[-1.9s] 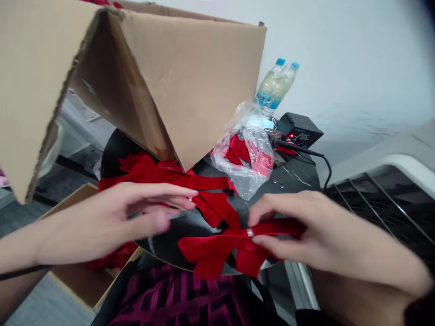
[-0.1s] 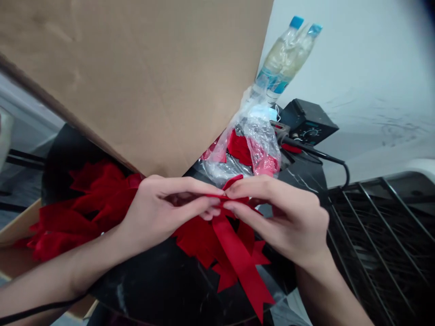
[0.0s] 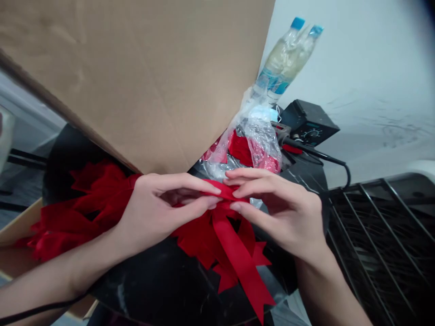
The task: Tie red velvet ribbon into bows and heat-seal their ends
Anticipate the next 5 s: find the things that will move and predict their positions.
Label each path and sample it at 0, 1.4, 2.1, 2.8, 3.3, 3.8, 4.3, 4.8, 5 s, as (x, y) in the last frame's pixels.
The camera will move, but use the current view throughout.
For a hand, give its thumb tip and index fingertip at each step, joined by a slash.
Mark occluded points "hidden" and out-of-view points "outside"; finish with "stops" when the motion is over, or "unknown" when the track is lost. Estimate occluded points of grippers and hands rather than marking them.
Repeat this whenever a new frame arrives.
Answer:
red velvet bow: (221, 235) (218, 216) (230, 229) (222, 216) (226, 211) (230, 209) (233, 207) (233, 209) (234, 214)
short red velvet strip: (223, 192) (275, 195) (290, 221) (243, 219) (224, 206) (232, 206) (234, 208) (234, 210) (235, 217)
left hand: (216, 201)/(223, 194) (221, 214)/(217, 191) (219, 212)/(220, 226) (236, 232)/(226, 204) (230, 230)/(220, 202) (227, 204)/(223, 196) (228, 208)/(225, 195) (229, 212)/(220, 195) (231, 220)/(219, 208)
right hand: (234, 207)/(233, 197) (263, 198)/(265, 197) (300, 234)/(302, 235) (260, 228)/(259, 228) (230, 219)/(228, 219) (237, 213)/(241, 214) (240, 213)/(248, 214) (240, 214)/(248, 218) (241, 219)/(250, 224)

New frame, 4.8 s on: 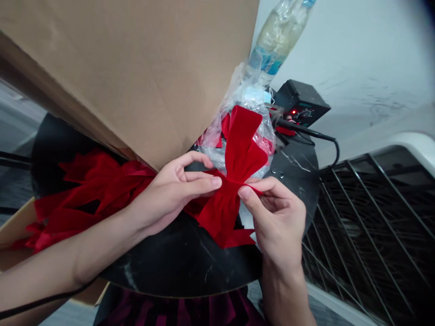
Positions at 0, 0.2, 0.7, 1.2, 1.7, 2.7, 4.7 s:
red velvet bow: (230, 184) (232, 189) (230, 191) (226, 209) (217, 189) (212, 203) (219, 184)
short red velvet strip: (231, 185) (232, 190) (230, 193) (225, 204) (217, 188) (216, 197) (220, 182)
left hand: (226, 186)/(217, 172) (229, 194)/(217, 184) (227, 205)/(222, 187) (228, 214)/(222, 204) (220, 187)/(216, 185) (217, 215)/(223, 207) (219, 181)/(218, 177)
right hand: (238, 188)/(244, 191) (238, 192)/(247, 196) (233, 198)/(240, 196) (237, 231)/(239, 219) (247, 308)/(226, 296) (227, 208)/(220, 203) (242, 194)/(232, 191)

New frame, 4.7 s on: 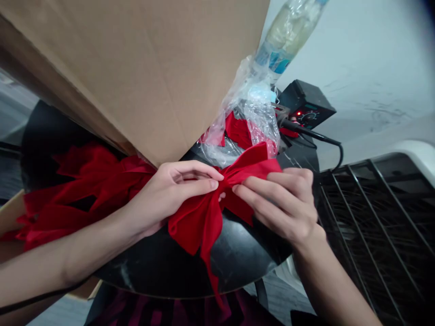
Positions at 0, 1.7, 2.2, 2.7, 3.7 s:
red velvet bow: (223, 186) (222, 184) (218, 186) (216, 189) (212, 191)
short red velvet strip: (225, 183) (221, 179) (218, 182) (216, 185) (215, 188)
black soldering iron: (302, 130) hidden hidden (276, 196) (264, 206)
left hand: (224, 183)/(223, 178) (220, 183)/(227, 174) (216, 184)/(226, 175) (214, 188)/(224, 179) (213, 189)/(224, 181)

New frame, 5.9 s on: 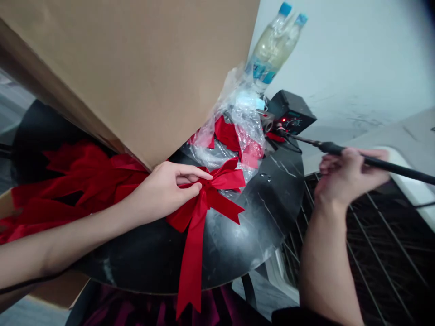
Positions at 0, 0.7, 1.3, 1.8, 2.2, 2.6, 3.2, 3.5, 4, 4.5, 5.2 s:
red velvet bow: (207, 187) hidden outside outside hidden hidden hidden hidden hidden hidden hidden
short red velvet strip: (207, 183) (9, 297) hidden hidden hidden hidden hidden hidden hidden hidden hidden
black soldering iron: (353, 157) (289, 130) (288, 135) stops
red velvet bow: hidden (163, 199) (145, 191) (241, 155) (281, 288) (206, 226) (208, 206) stops
short red velvet strip: hidden hidden hidden hidden hidden hidden (230, 131) (225, 135) (238, 149) (231, 159) (236, 165)
left hand: (206, 186)/(214, 178) outside/(50, 248) unknown
right hand: (347, 149)/(361, 154) (272, 128)/(275, 124) (166, 205)/(161, 190) (249, 181)/(239, 154) (312, 251)/(325, 225) (238, 142)/(229, 135) (239, 123)/(236, 122) (230, 133)/(234, 133) (248, 147)/(254, 145) (239, 168)/(240, 142) (249, 181)/(248, 172)

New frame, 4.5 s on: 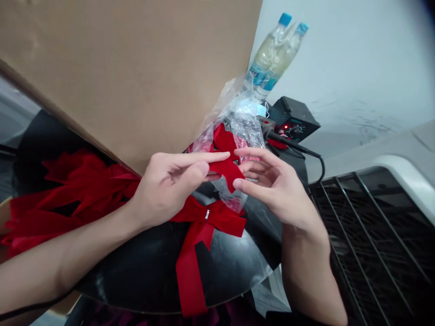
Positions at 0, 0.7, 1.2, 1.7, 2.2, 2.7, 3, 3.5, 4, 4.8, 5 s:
red velvet bow: (207, 216) (207, 216) (207, 216) (207, 216) (220, 201) (230, 199) (233, 201) (235, 202) (236, 205) (239, 210) (241, 208)
short red velvet strip: (228, 171) (233, 178) (232, 181) (232, 190) (237, 245) (234, 201) (233, 200) (235, 201) (237, 205) (240, 210) (242, 207)
right hand: (237, 181)/(238, 154) (247, 195)/(245, 187) (241, 194)/(248, 171) (239, 196)/(234, 192) (246, 254)/(242, 251) (239, 215)/(237, 214) (237, 211)/(234, 213) (238, 210)/(241, 210) (239, 216)/(246, 221) (243, 218)/(249, 223) (244, 217)/(251, 220)

